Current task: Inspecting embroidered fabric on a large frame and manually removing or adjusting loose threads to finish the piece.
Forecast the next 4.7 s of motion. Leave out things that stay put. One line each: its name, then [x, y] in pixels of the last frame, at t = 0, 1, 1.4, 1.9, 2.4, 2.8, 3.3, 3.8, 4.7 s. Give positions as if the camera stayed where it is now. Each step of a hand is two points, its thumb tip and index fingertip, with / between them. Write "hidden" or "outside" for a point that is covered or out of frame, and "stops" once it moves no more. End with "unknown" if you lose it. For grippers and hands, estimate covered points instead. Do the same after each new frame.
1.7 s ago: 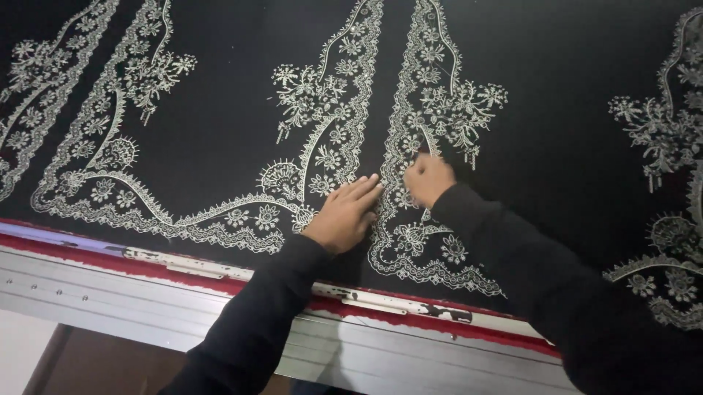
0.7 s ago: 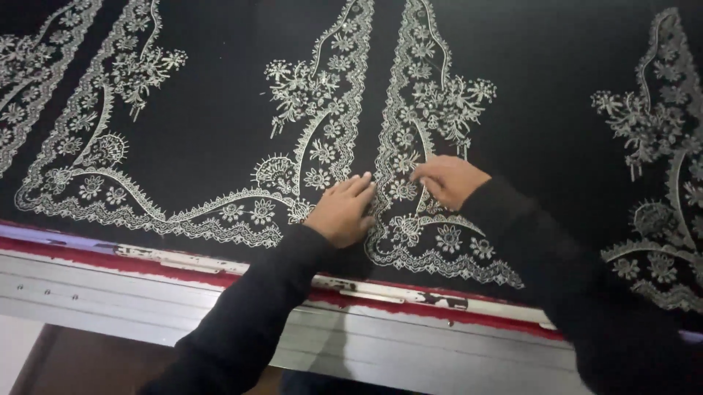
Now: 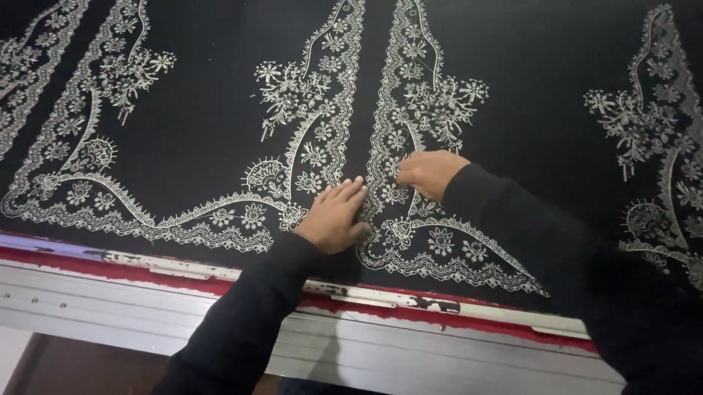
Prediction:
right hand: [411, 180]/[405, 181] [451, 130]/[457, 130] [407, 173]/[401, 167] [404, 159]/[404, 160] [415, 160]/[412, 157] [410, 153]/[405, 153] [416, 153]/[411, 152] [417, 159]/[422, 152] [413, 135]/[412, 133]

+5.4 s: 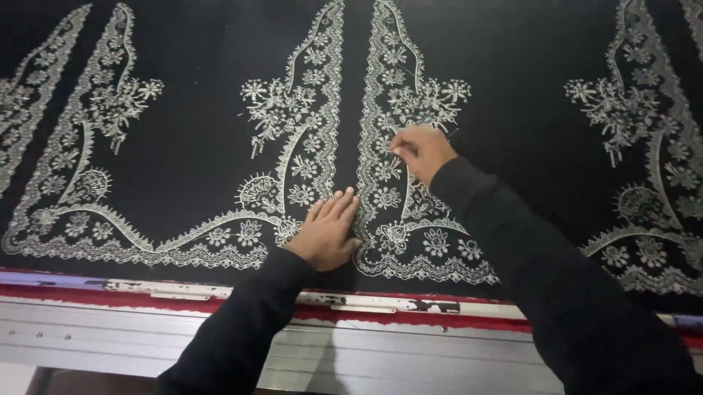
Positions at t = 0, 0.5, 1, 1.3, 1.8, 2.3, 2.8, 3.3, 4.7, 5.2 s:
left hand: [359, 243]/[356, 199] [358, 243]/[356, 199] [359, 249]/[359, 204] [362, 235]/[361, 205] [348, 172]/[362, 160] [362, 169]/[361, 167] [335, 170]/[341, 165] [352, 167]/[357, 168] [366, 152]/[365, 154] [367, 171]/[370, 153]
right hand: [395, 147]/[389, 147] [395, 127]/[391, 126] [387, 151]/[387, 149] [379, 166]/[376, 165] [386, 163]/[385, 159] [392, 161]/[381, 161] [390, 166]/[389, 161] [393, 166]/[389, 163] [379, 169]/[380, 161] [395, 119]/[383, 134]

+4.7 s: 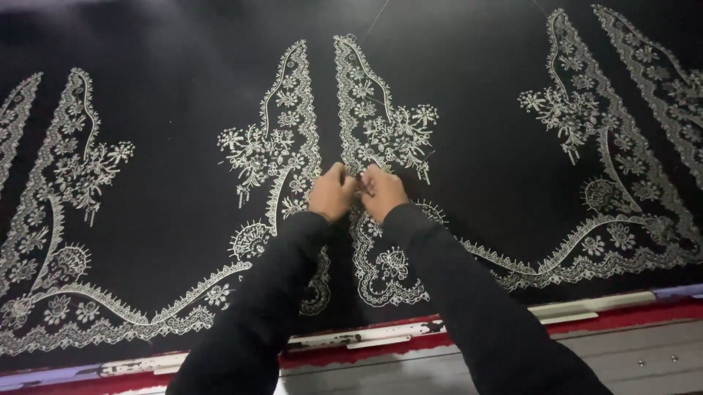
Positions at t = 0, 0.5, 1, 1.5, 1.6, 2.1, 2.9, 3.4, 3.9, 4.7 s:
left hand: [352, 180]/[350, 182] [357, 199]/[356, 181] [409, 259]/[400, 217] [379, 234]/[384, 224] [368, 226]/[371, 221] [368, 183]/[372, 181] [385, 186]/[378, 186] [381, 197]/[379, 194] [371, 196]/[370, 190] [378, 191]/[377, 187]
right hand: [366, 194]/[366, 186] [380, 150]/[367, 163] [394, 184]/[394, 174] [397, 217]/[400, 185] [395, 224]/[400, 190] [387, 226]/[399, 194] stops

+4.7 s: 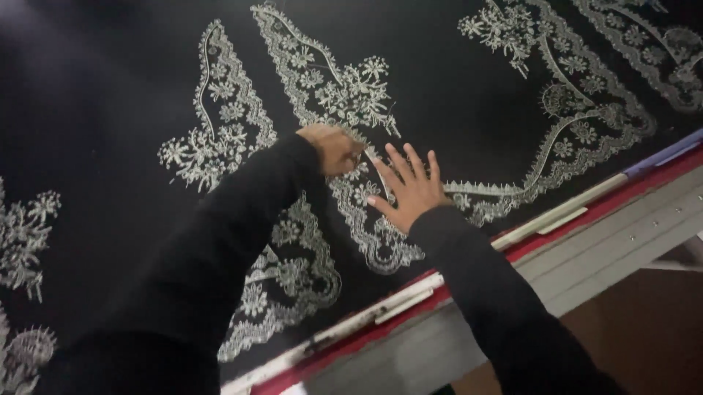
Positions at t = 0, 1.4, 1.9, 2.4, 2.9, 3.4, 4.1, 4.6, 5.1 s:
left hand: [349, 164]/[346, 161] [341, 157]/[342, 152] [352, 158]/[353, 156] [351, 160]/[350, 154] [347, 166]/[344, 160] [360, 175]/[369, 159] [350, 146]/[335, 157] [365, 179]/[367, 170] [355, 171]/[356, 168]

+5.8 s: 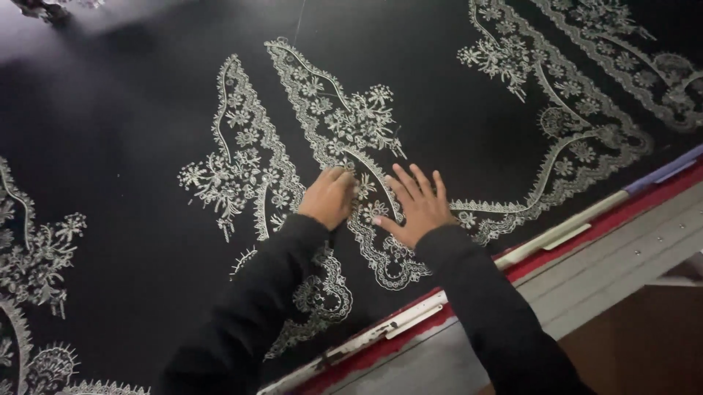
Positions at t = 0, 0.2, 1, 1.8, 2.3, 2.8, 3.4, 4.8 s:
left hand: [354, 189]/[352, 185] [362, 190]/[360, 188] [363, 160]/[367, 167] [333, 177]/[335, 173] [305, 172]/[309, 170] [297, 168]/[294, 169] [298, 167]/[290, 174] [293, 170]/[285, 174]
right hand: [370, 217]/[384, 176] [370, 217]/[384, 174] [391, 192]/[387, 181] [359, 209]/[363, 172] [341, 180]/[348, 147] [352, 129]/[347, 118] [331, 102]/[334, 100] [342, 101]/[336, 110]

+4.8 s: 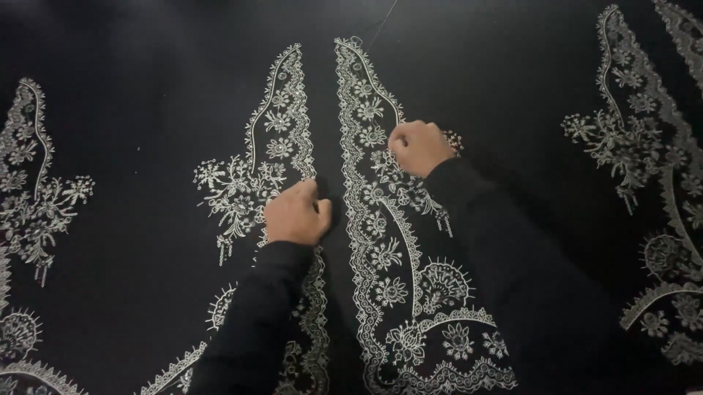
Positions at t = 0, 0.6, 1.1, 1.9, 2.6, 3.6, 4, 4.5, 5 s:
left hand: [319, 201]/[309, 202] [317, 201]/[311, 202] [375, 191]/[365, 194] [383, 171]/[369, 181] [366, 200]/[361, 203] [362, 201]/[363, 201] [358, 200]/[361, 199] [363, 203]/[362, 202] [368, 203]/[360, 189]
right hand: [398, 139]/[388, 145] [395, 192]/[390, 182] [395, 174]/[389, 165] [392, 176]/[390, 167] [399, 181]/[397, 176] [404, 189]/[409, 187] [401, 187]/[404, 187] [405, 192]/[401, 204] [405, 186]/[399, 194]

